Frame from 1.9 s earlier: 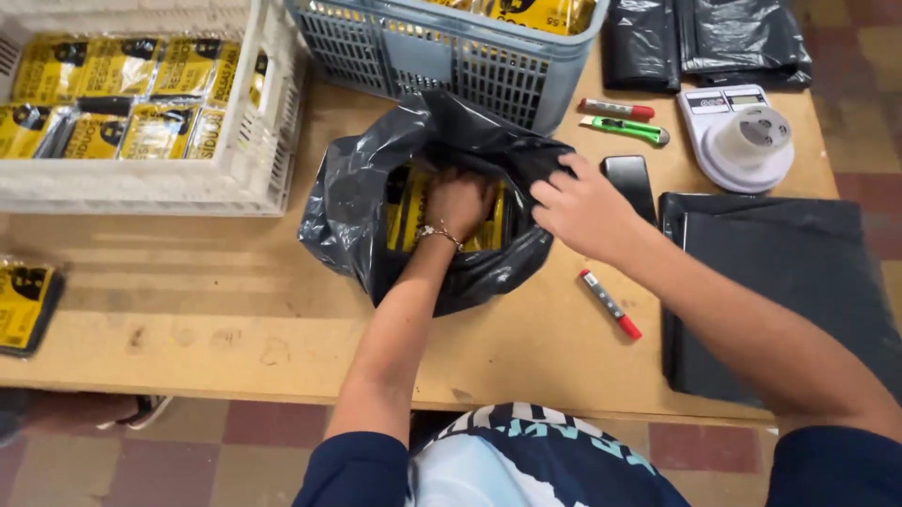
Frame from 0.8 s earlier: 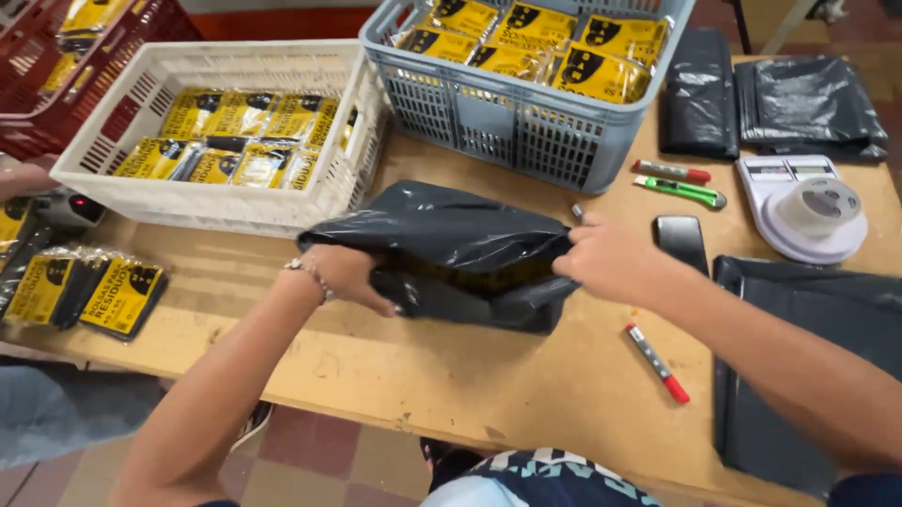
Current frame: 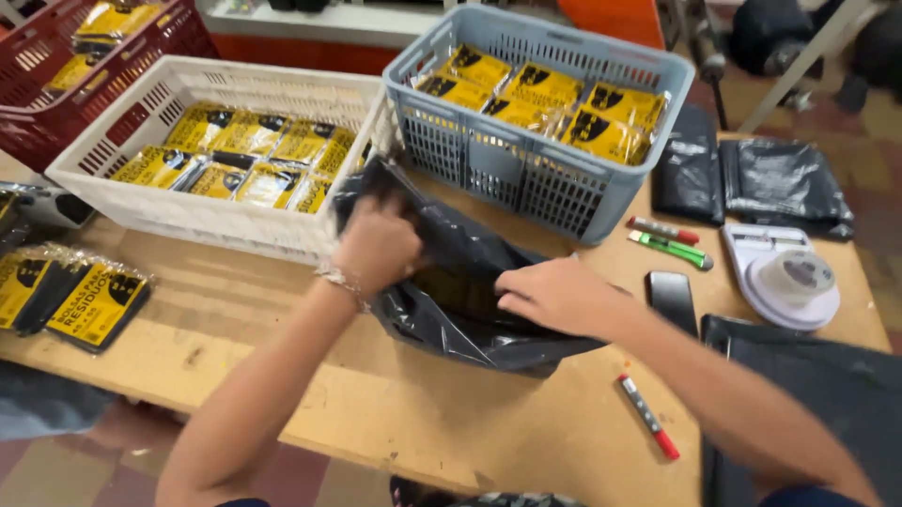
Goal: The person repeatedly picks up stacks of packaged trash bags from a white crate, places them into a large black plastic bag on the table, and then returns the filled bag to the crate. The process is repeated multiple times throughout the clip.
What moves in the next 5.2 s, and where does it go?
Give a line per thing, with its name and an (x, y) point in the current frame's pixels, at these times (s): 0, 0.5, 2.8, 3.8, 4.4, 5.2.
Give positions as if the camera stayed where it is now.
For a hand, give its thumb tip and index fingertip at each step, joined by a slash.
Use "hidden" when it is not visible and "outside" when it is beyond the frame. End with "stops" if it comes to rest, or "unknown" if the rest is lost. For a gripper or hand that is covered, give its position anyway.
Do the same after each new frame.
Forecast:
large black plastic bag: (458, 282) (484, 287) (531, 306) stops
stack of yellow trash bag packs: (268, 186) (268, 186) (264, 197) (109, 194) (286, 350) (265, 337)
left hand: (417, 257)/(410, 245) (440, 275)/(434, 250) outside (240, 364)/(245, 363) (258, 357)/(256, 344) (321, 323)/(331, 327)
right hand: (504, 304)/(510, 291) (499, 278)/(497, 246) (246, 192)/(270, 174) (124, 198)/(150, 168) (302, 344)/(322, 334) (318, 394)/(307, 388)

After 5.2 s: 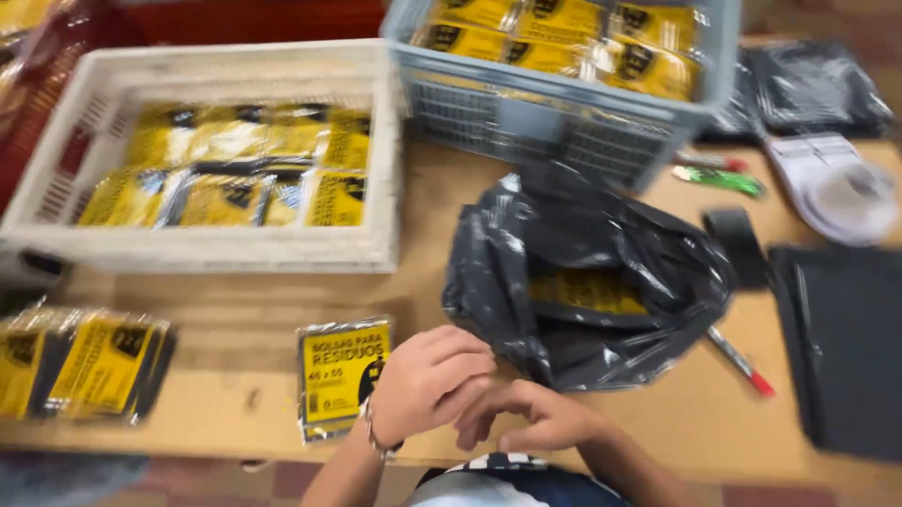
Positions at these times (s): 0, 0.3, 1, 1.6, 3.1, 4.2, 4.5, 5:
stack of yellow trash bag packs: (296, 134) (296, 134) (300, 129) (330, 363) (480, 396) (498, 427) (498, 419) (489, 419)
left hand: (478, 370)/(481, 367) (320, 195)/(317, 208) (341, 179)/(317, 153) (291, 363)/(311, 311) (447, 406)/(438, 398) (453, 425)/(453, 411) (451, 416)/(462, 401) (446, 406)/(439, 401)
right hand: (495, 445)/(460, 432) (447, 394)/(443, 390) (452, 376)/(456, 382) (397, 397)/(408, 396) (494, 416)/(509, 409) (524, 436)/(537, 435) (522, 437)/(532, 435) (510, 400)/(517, 398)

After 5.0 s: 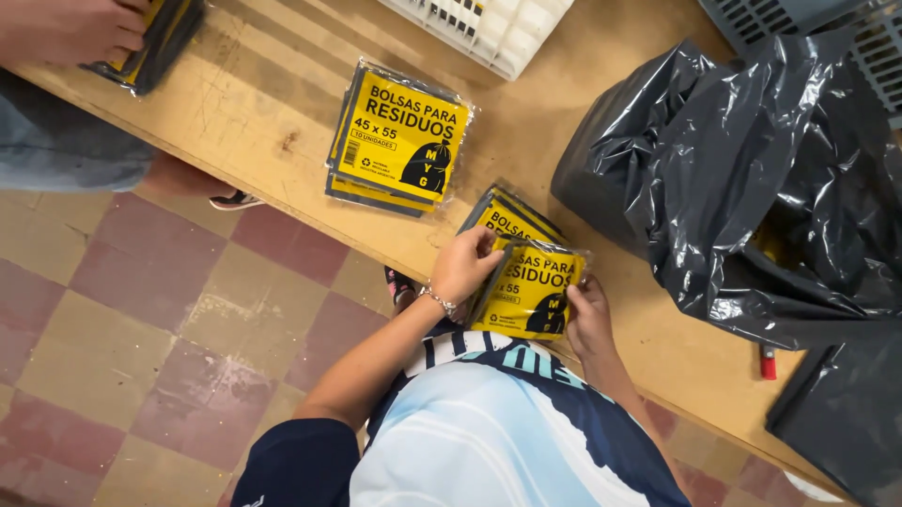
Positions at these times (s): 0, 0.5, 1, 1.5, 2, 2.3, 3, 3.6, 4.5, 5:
stack of yellow trash bag packs: (399, 139) (399, 139) (399, 139) (399, 139) (399, 139) (399, 139) (399, 139) (405, 139) (381, 127) (401, 140)
stack of yellow trash bag packs: (528, 286) (529, 282) (552, 293) (554, 285) (519, 267) (519, 260) (526, 272) (510, 260) (482, 211) (509, 263)
left hand: (502, 256)/(496, 247) (501, 245)/(492, 238) (482, 233)/(506, 235) (513, 266)/(513, 253) (484, 245)/(475, 225) (481, 239)/(482, 221) (500, 244)/(498, 220) (382, 129)/(339, 105) (431, 180)/(425, 167) (416, 150)/(392, 136)
right hand: (570, 282)/(578, 284) (573, 280)/(582, 283) (604, 295)/(611, 302) (599, 296)/(607, 299) (537, 284)/(558, 272) (542, 283)/(565, 270) (537, 295)/(567, 281) (486, 235)/(513, 201) (499, 203)/(524, 182) (542, 268)/(580, 262)

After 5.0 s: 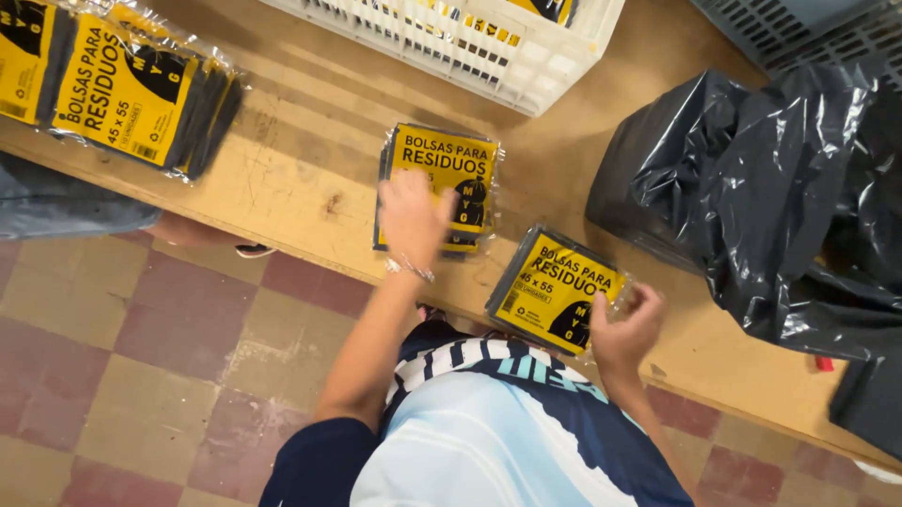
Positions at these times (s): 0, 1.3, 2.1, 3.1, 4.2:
large black plastic bag: (761, 204) (761, 204) (761, 204) (772, 170) (765, 208)
stack of yellow trash bag packs: (558, 292) (563, 287) (577, 299) (604, 317) (558, 355)
left hand: (455, 196)/(431, 186) (408, 188)/(391, 172) (545, 281)/(534, 248) (727, 154)/(741, 101) (501, 358)/(497, 352)
right hand: (591, 294)/(630, 284) (463, 212)/(486, 181) (584, 310)/(620, 297) (843, 258)/outside (563, 366)/(565, 308)

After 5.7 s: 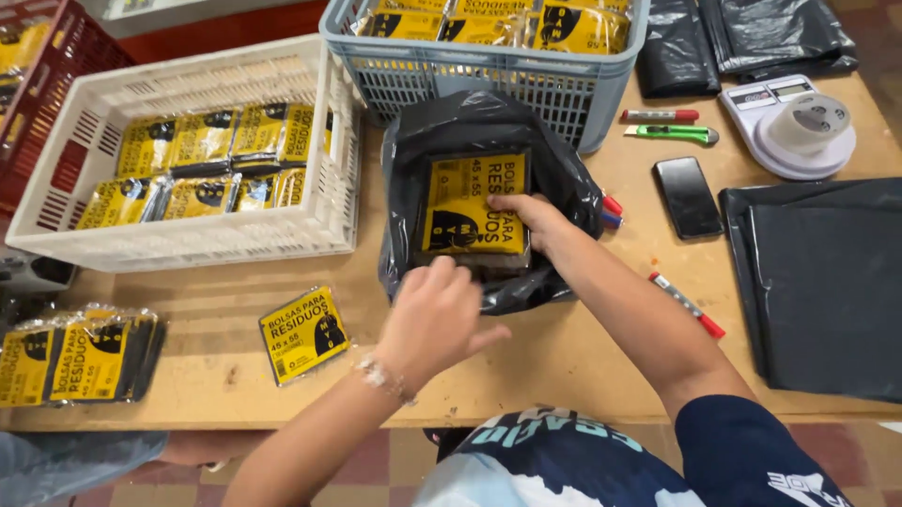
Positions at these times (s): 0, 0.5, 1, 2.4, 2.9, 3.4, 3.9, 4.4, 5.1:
large black plastic bag: (486, 204) (481, 232) (489, 240) (490, 234) (474, 226) (453, 208) (466, 203) stops
stack of yellow trash bag packs: (476, 208) (474, 221) (472, 227) (470, 229) (467, 227) (503, 211) (481, 210) hidden hidden
left hand: (494, 329)/(456, 298) (454, 346)/(460, 312) (465, 352)/(469, 339) (499, 357)/(463, 331) (340, 178)/(346, 160) (313, 90)/(321, 71) (230, 239)/(222, 223) (214, 257)/(219, 248) (239, 130)/(253, 152)
right hand: (476, 203)/(499, 202) (470, 207)/(494, 201) (472, 210)/(493, 203) (468, 216)/(492, 205) (460, 221)/(484, 213) (500, 217)/(509, 200) (475, 195)/(490, 181) (252, 261)/(232, 218) (264, 228)/(263, 204)

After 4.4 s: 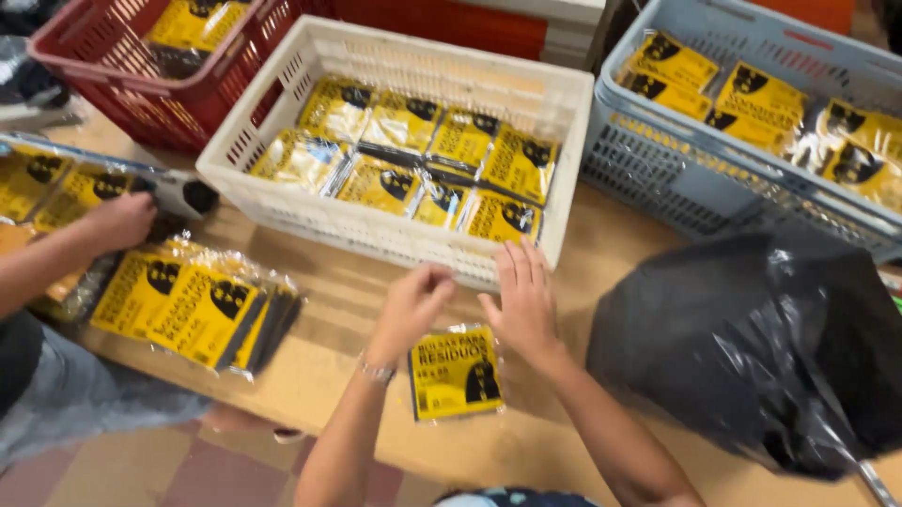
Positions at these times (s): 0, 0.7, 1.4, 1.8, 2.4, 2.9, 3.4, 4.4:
stack of yellow trash bag packs: (462, 141) (466, 136) (495, 108) (470, 237) (529, 413) (533, 431) (544, 445) (537, 441)
left hand: (458, 285)/(457, 274) (451, 133)/(446, 155) (474, 100)/(454, 111) (423, 249)/(410, 227) (497, 413)/(476, 390) (499, 427)/(492, 418) (522, 469)/(523, 456) (518, 452)/(507, 438)
right hand: (483, 299)/(497, 254) (481, 258)/(498, 236) (485, 259)/(502, 237) (568, 321)/(543, 289) (554, 440)/(586, 418) (561, 456)/(577, 448) (579, 469)/(596, 444) (568, 459)/(581, 443)

